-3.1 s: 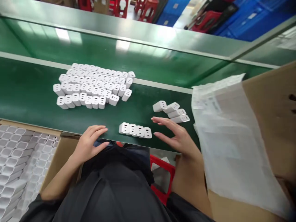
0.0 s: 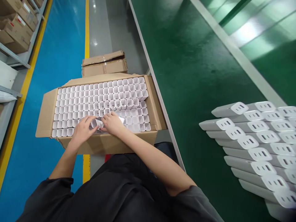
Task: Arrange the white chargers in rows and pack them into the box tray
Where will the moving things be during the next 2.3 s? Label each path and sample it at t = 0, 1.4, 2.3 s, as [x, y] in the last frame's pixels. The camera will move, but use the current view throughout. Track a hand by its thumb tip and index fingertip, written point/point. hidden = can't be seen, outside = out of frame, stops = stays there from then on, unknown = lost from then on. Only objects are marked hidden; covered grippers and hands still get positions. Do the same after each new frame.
bunch of four white charger shells: [100, 124] [97, 126] [113, 123]
left hand: [98, 125]/[96, 118] [94, 129]/[97, 122] [105, 124]/[107, 120]
right hand: [101, 128]/[104, 121] [100, 127]/[97, 122] [123, 116]/[124, 116]

